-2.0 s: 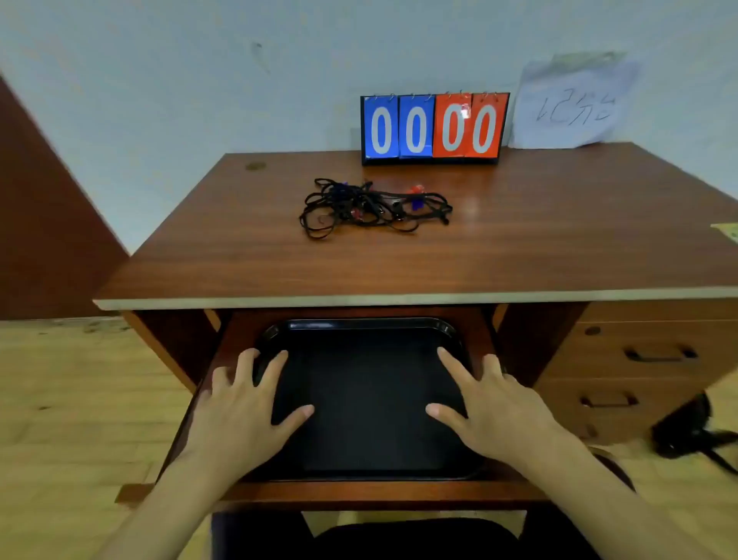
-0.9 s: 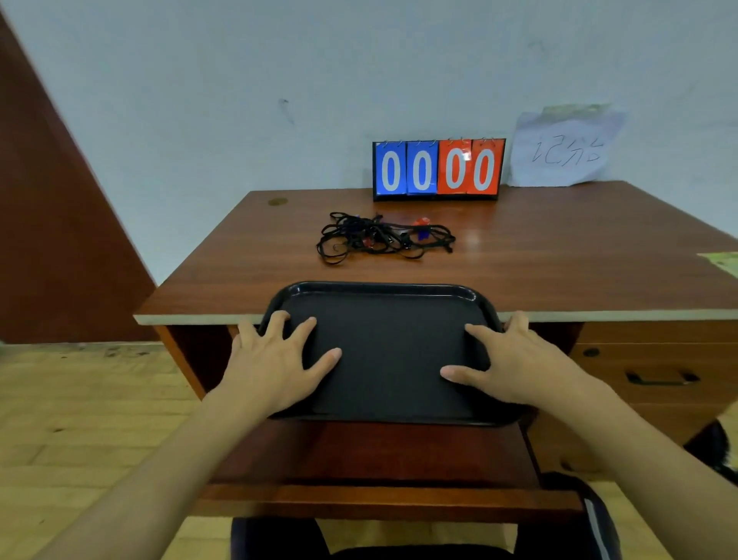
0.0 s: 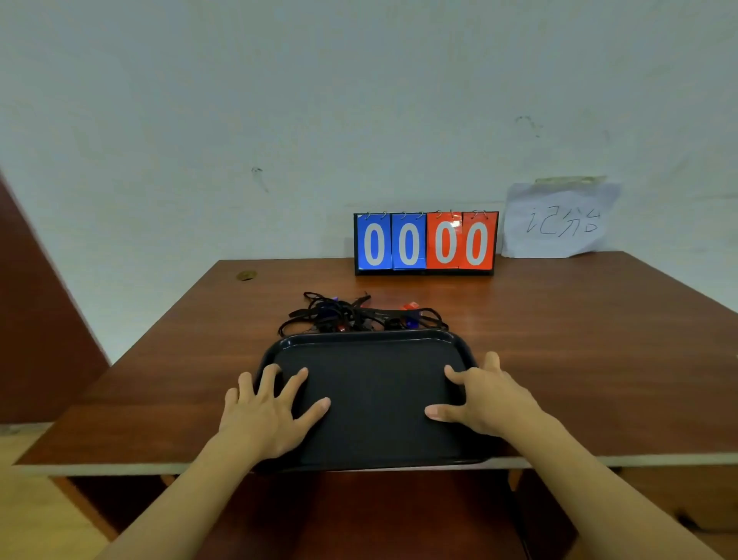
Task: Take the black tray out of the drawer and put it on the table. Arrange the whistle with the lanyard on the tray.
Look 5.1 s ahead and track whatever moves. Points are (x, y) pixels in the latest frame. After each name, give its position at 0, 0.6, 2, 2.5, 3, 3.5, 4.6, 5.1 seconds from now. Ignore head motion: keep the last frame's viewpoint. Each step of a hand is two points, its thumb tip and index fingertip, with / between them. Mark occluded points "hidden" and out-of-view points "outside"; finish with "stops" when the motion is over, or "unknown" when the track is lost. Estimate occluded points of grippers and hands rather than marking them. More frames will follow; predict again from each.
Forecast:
black plastic tray: (371, 400) (361, 388) stops
black whistle: hidden hidden hidden hidden (308, 292) (302, 316) (299, 298) (311, 329)
black whistle with gray tip: hidden hidden hidden (370, 307) (366, 291) (370, 294) (342, 337) (340, 331)
left hand: (325, 401)/(303, 364) (329, 323)/(335, 312) (323, 318)/(322, 309) (325, 326)/(331, 319) (308, 288)/(312, 288) (302, 296)/(312, 300) (290, 292)/(311, 283) (310, 327)/(318, 312)
right hand: (426, 413)/(450, 367) (384, 337)/(377, 315) (364, 303)/(350, 295) (365, 310)/(353, 291) (359, 295)/(359, 284) (359, 300)/(359, 282) (334, 339)/(332, 322) (336, 332)/(331, 314)

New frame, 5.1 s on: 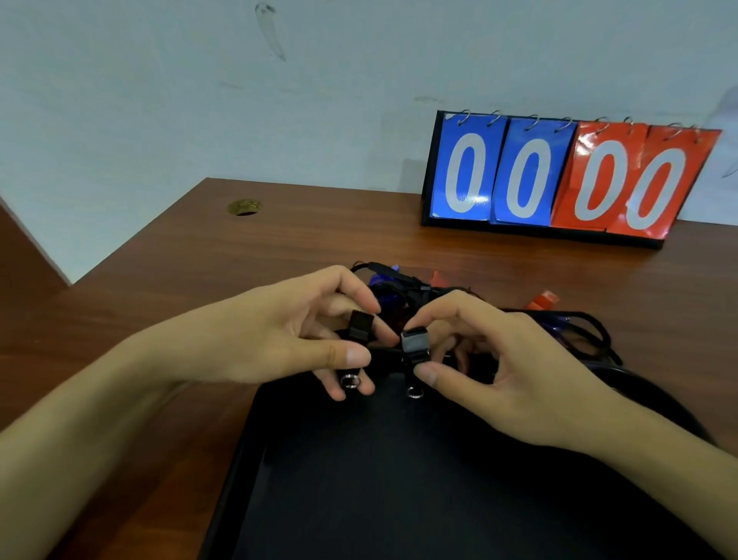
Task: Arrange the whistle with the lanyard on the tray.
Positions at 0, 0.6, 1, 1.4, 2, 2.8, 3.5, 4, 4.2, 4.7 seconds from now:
black whistle: (357, 341) (357, 337) (354, 359) (374, 371) (384, 368) (377, 378) stops
black whistle with gray tip: (415, 351) (414, 365) (402, 388) (409, 368) (406, 370) (398, 379) stops
blue whistle: hidden hidden hidden hidden hidden hidden (390, 275) (388, 277) (388, 277) (371, 257)
red whistle: (438, 281) (438, 281) (438, 281) (438, 281) (438, 281) (455, 262) (466, 250) (468, 257) stops
left hand: (361, 351)/(375, 313) (371, 346)/(373, 319) (365, 376)/(367, 341) (385, 378)/(387, 347) (393, 374)/(393, 346) (384, 264)/(385, 272) (385, 263)/(371, 281) (389, 282)/(384, 259) (389, 285)/(398, 247) (376, 271)/(379, 250)
right hand: (420, 371)/(411, 326) (418, 379)/(412, 340) (413, 391)/(395, 352) (412, 368)/(398, 342) (410, 370)/(403, 344) (451, 267)/(425, 251) (476, 241)/(465, 225) (466, 251)/(463, 236) stops

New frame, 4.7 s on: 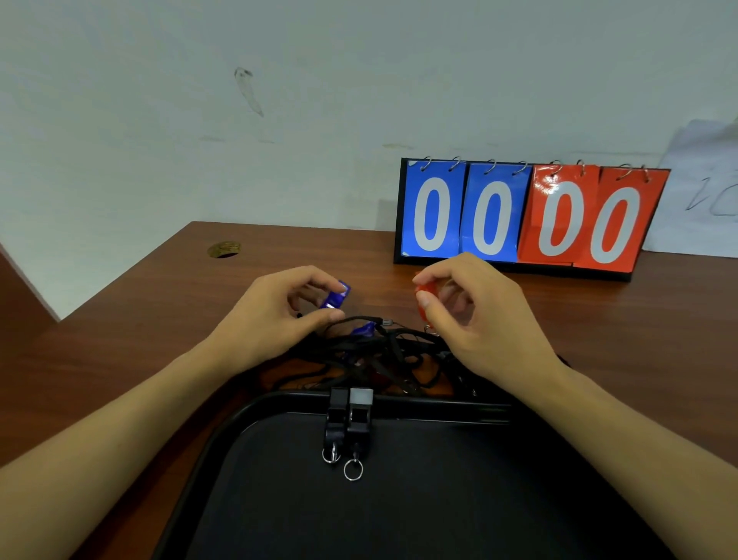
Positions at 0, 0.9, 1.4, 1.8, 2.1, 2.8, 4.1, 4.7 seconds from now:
blue whistle: (334, 300) (389, 402) (379, 418) (376, 428) stops
red whistle: (427, 300) (435, 379) (430, 423) (417, 424) (407, 438) (402, 433) stops
blue whistle: (364, 330) (364, 330) (364, 330) (364, 330) (364, 330) (367, 332) (351, 329) (356, 343)
red whistle: (503, 342) (503, 342) (503, 342) (503, 342) (503, 342) (503, 342) (489, 342) (450, 394)
left hand: (339, 313)/(341, 293) (397, 399)/(408, 365) (385, 412)/(383, 387) (385, 421)/(389, 396) (385, 419)/(387, 392) (359, 321)/(372, 332) (336, 309)/(353, 310) (344, 347)/(368, 323)
right hand: (421, 298)/(416, 283) (435, 383)/(436, 350) (428, 419)/(426, 386) (416, 417)/(413, 386) (409, 426)/(401, 398) (497, 328)/(488, 304) (470, 365)/(476, 316) (454, 404)/(437, 375)

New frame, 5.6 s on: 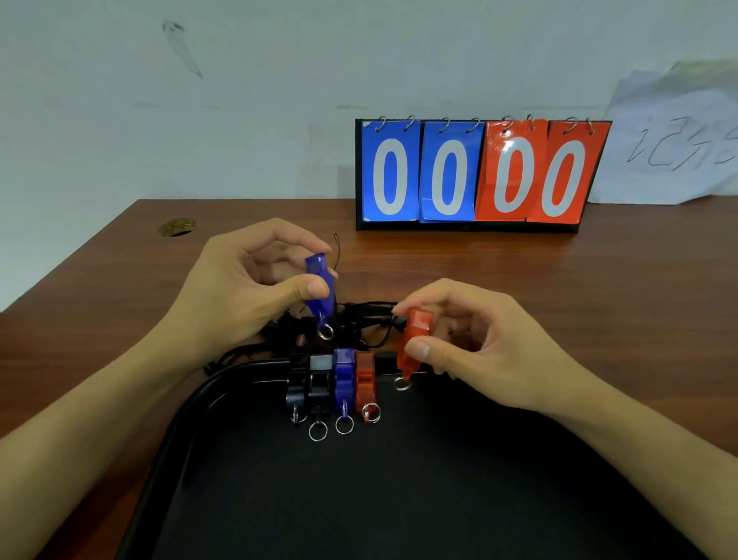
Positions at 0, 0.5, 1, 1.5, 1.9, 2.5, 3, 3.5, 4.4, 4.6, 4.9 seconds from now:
blue whistle: (319, 288) (387, 361) (384, 365) (385, 373) stops
red whistle: (414, 339) (426, 323) (424, 327) (413, 356) (408, 368) (405, 373) stops
blue whistle: hidden hidden hidden hidden hidden hidden (466, 321) (455, 301) (466, 291) (477, 277) (477, 276)
left hand: (335, 283)/(324, 251) (384, 362)/(390, 323) (391, 364)/(392, 331) (388, 370)/(391, 344) (393, 373)/(392, 348) (392, 364)/(393, 346) (309, 308)/(324, 306) (304, 315)/(320, 307) (301, 340)/(309, 334) (301, 341)/(308, 334) (308, 333)/(307, 330)
right hand: (411, 341)/(399, 310) (419, 324)/(406, 298) (415, 327)/(408, 293) (405, 352)/(410, 337) (401, 371)/(405, 350) (401, 373)/(396, 353) (452, 275)/(445, 280) (473, 313)/(457, 299) (470, 303)/(459, 272) (476, 291)/(467, 260) (478, 288)/(470, 259)

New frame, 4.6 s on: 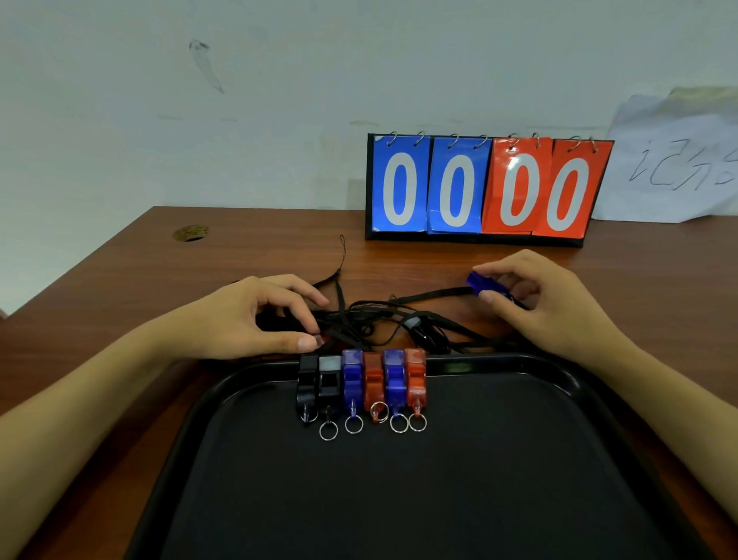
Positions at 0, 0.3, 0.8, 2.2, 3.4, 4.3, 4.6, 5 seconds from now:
red whistle: (319, 342) (321, 337) (320, 306) (334, 267) (447, 368) (471, 417) (482, 427) (470, 410)
blue whistle: (485, 284) (486, 283) (488, 275) (513, 242) (478, 315) (475, 319) (486, 306) (487, 303)
left hand: (313, 341)/(319, 336) (320, 335)/(318, 333) (308, 293)/(313, 291) (324, 242)/(334, 239) (451, 332)/(466, 326) (450, 353)/(461, 347) (499, 397)/(481, 368) (497, 427)/(501, 391)
right hand: (484, 298)/(475, 268) (486, 296)/(479, 267) (492, 284)/(488, 268) (497, 257)/(512, 225) (469, 327)/(473, 291) (468, 330)/(469, 295) (477, 313)/(482, 280) (478, 310)/(485, 278)

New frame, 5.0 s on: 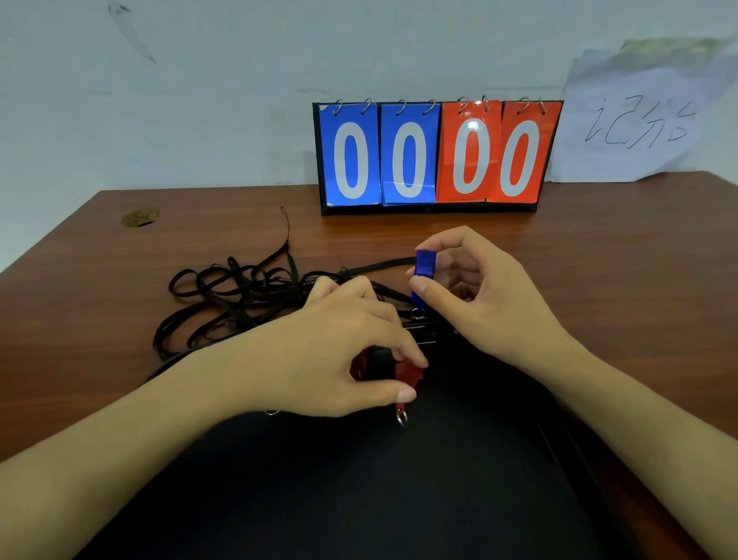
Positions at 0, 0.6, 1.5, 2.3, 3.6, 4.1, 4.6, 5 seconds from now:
red whistle: (407, 378) (403, 365) (381, 349) stops
blue whistle: (423, 275) (422, 277) (416, 300) (400, 348) stops
black whistle with gray tip: (365, 301) (365, 301) (365, 301) (365, 301) (352, 249) (424, 290) (428, 352) (429, 349)
left hand: (422, 392)/(433, 358) (411, 376)/(414, 348) (396, 360)/(404, 304) (276, 295)/(296, 276) (258, 293)/(273, 308) (259, 296)/(273, 310) stops
right hand: (413, 282)/(421, 251) (414, 285)/(420, 253) (420, 302)/(413, 276) (399, 348)/(391, 323) (354, 247)/(339, 218) (430, 291)/(413, 256) (417, 347)/(417, 322) (422, 340)/(419, 317)

